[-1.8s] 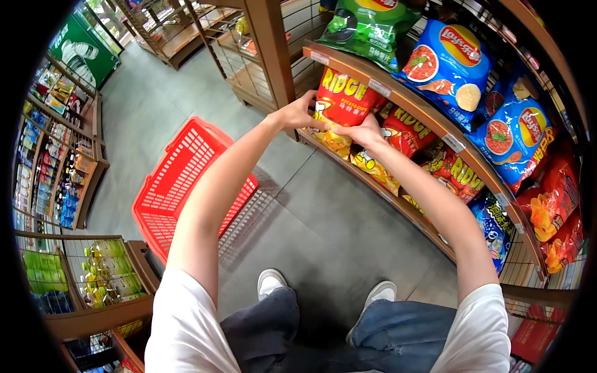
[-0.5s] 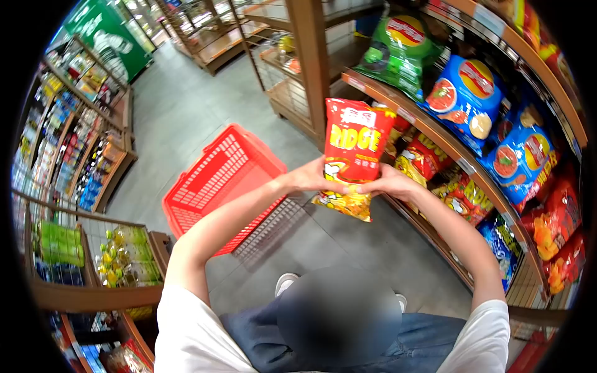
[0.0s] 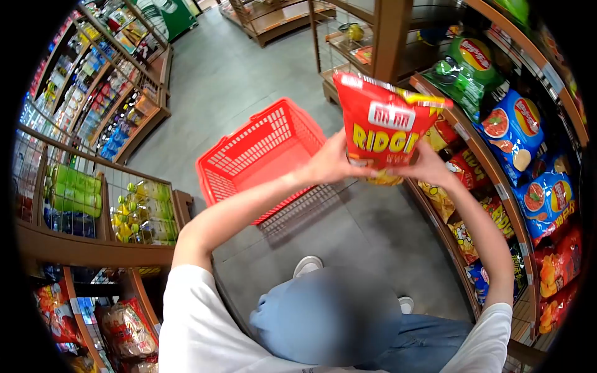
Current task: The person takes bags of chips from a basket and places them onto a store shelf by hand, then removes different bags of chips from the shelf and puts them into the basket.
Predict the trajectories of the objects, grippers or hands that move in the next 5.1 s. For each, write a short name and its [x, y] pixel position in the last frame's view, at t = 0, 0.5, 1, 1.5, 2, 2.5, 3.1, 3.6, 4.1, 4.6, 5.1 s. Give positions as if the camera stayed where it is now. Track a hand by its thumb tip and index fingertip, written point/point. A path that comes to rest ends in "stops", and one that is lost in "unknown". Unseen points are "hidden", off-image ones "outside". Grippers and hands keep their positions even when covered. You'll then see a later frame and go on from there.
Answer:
red and yellow Ridge chip bag: [384, 132] [267, 126] [292, 132] stops
red and yellow Ridge chip bag: [440, 133] [440, 133] [440, 133] [440, 133] [440, 133] [440, 133] [434, 134] [428, 134] [424, 137] [417, 144] [399, 155]
left hand: [373, 173]/[370, 131] [270, 152]/[267, 133] [279, 142]/[280, 129] [272, 134]/[267, 128] [382, 124]/[386, 117] [414, 133]/[414, 121] [416, 138]/[415, 119] [407, 128]/[410, 119] [409, 124]/[405, 124] [409, 130]/[396, 137] [400, 165]/[400, 149]
right hand: [390, 173]/[392, 137] [286, 144]/[285, 119] [288, 152]/[297, 139] [285, 145]/[293, 147] [389, 140]/[388, 136] [430, 153]/[441, 148] [429, 141]/[438, 135] [428, 142]/[433, 142] [430, 142]/[429, 148] [416, 152]/[416, 160] [404, 166]/[402, 177]

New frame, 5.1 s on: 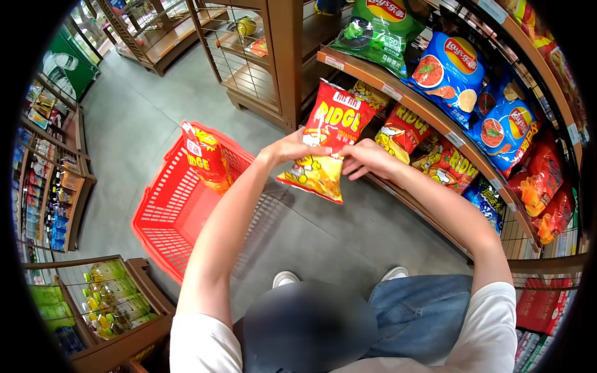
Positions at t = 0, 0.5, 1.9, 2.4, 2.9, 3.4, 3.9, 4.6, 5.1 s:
red and yellow Ridge chip bag: [328, 140] [313, 150] [158, 175] [190, 181] [194, 179] [192, 184] stops
left hand: [334, 151]/[328, 133] [309, 175]/[303, 144] [158, 189]/[156, 178] [181, 185]/[178, 182] [183, 186]/[179, 184] [155, 147]/[150, 144] [307, 121]/[302, 118] [352, 131]/[347, 118] [361, 104]/[348, 92]
right hand: [337, 150]/[339, 161] [324, 173]/[329, 148] [170, 194]/[174, 176] [206, 208]/[206, 195] [207, 203]/[213, 187] [220, 176]/[221, 175] [321, 133]/[328, 135] [357, 125]/[369, 118] [366, 107]/[377, 100]

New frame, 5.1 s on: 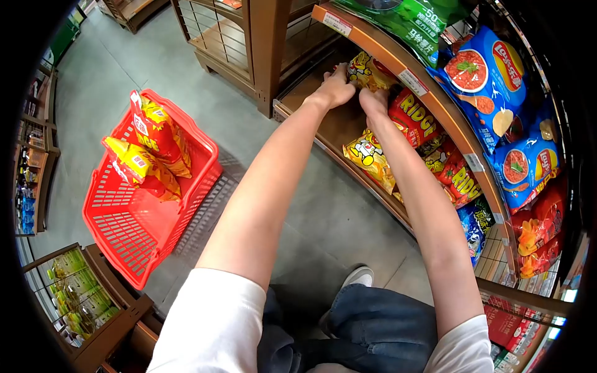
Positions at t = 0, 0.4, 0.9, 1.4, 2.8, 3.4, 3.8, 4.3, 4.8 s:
red and yellow Ridge chip bag: [369, 73] [369, 72] [357, 79] [348, 93] [320, 137] [295, 149] [236, 177] [57, 198] [110, 199]
left hand: [357, 84]/[344, 66] [352, 76]/[339, 56] [338, 78]/[319, 61] [327, 96]/[303, 89] [271, 155]/[263, 141] [252, 160]/[229, 125] [225, 200]/[214, 161] [61, 221]/[53, 171] [109, 207]/[104, 195]
right hand: [362, 88]/[377, 82] [357, 93]/[366, 87] [340, 86]/[342, 96] [322, 113]/[324, 119] [303, 153]/[294, 152] [293, 172]/[286, 155] [256, 190]/[258, 166] [63, 224]/[77, 168] [119, 221]/[116, 195]

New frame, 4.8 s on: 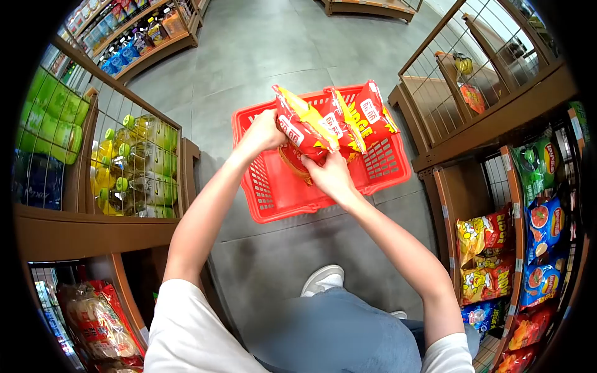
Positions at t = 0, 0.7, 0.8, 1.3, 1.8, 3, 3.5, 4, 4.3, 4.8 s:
red and yellow Ridge chip bag: [304, 133] [303, 138] [303, 137] [317, 141] stops
left hand: [290, 136]/[286, 123] [282, 132]/[275, 115] [277, 126]/[275, 109] [346, 122]/[344, 112] [435, 158]/[440, 153] [511, 205]/[501, 193] [521, 168]/[522, 153] [518, 163]/[514, 144] [521, 170]/[517, 143] [522, 181]/[528, 137]
right hand: [304, 156]/[313, 136] [307, 161]/[325, 149] [312, 163]/[326, 156] [362, 148]/[363, 145] [446, 171]/[441, 168] [531, 226]/[529, 219] [527, 156]/[538, 174] [533, 158]/[528, 160] [532, 171]/[538, 168] [529, 187]/[543, 184]

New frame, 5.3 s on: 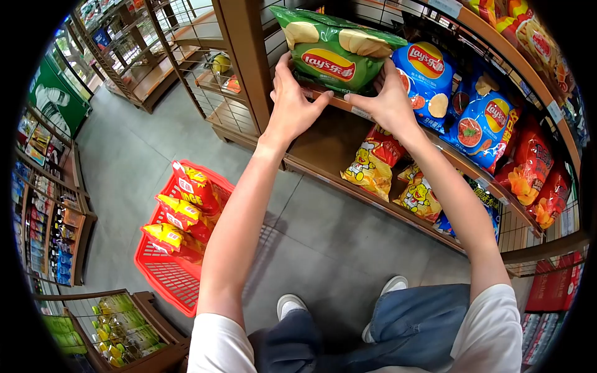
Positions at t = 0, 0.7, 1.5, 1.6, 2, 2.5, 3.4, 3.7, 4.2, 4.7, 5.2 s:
green Lay's chip bag: [333, 56] [324, 74] [336, 53] [339, 50] [342, 52] [344, 46] [338, 55] stops
left hand: [329, 94]/[292, 54] [317, 93]/[306, 72] [329, 61]/[302, 38] [329, 54]/[303, 33] [325, 62]/[300, 45] [322, 61]/[298, 46] [371, 174]/[368, 168] [378, 160]/[360, 137] [373, 145]/[357, 148] [372, 141]/[357, 145] [354, 160]/[340, 161]
right hand: [348, 95]/[369, 56] [353, 91]/[362, 66] [371, 58]/[372, 54] [376, 49]/[375, 49] [381, 51]/[380, 51] [381, 45]/[381, 50] [371, 185]/[389, 190] [376, 174]/[389, 185] [376, 155]/[381, 160] [378, 149]/[374, 151] [366, 160]/[355, 163]

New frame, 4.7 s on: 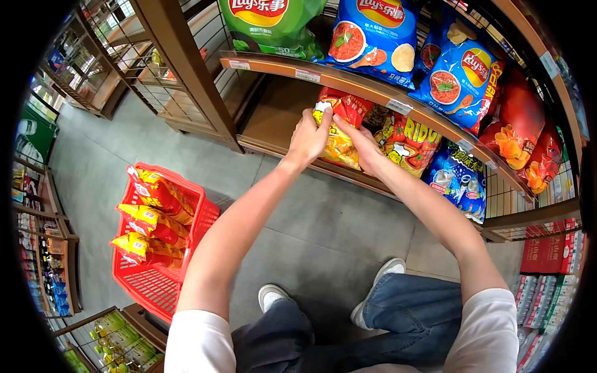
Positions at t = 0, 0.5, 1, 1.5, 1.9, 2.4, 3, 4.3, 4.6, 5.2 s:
red and yellow Ridge chip bag: [340, 127] [324, 135] [298, 166] [237, 193] [128, 210] [121, 299] [127, 279] [135, 275] stops
left hand: [330, 109]/[314, 116] [309, 132]/[295, 135] [288, 181]/[273, 165] [243, 220]/[219, 190] [150, 246]/[112, 213] [123, 301]/[108, 286] [116, 284]/[111, 277] [141, 240]/[137, 231] [199, 199]/[197, 188] [358, 164]/[368, 144]
right hand: [338, 117]/[336, 120] [323, 131]/[313, 135] [296, 183]/[292, 172] [252, 217]/[250, 194] [161, 234]/[149, 208] [139, 304]/[122, 283] [152, 290]/[133, 260] [193, 241]/[174, 223] [261, 214]/[242, 186] [387, 180]/[386, 165]

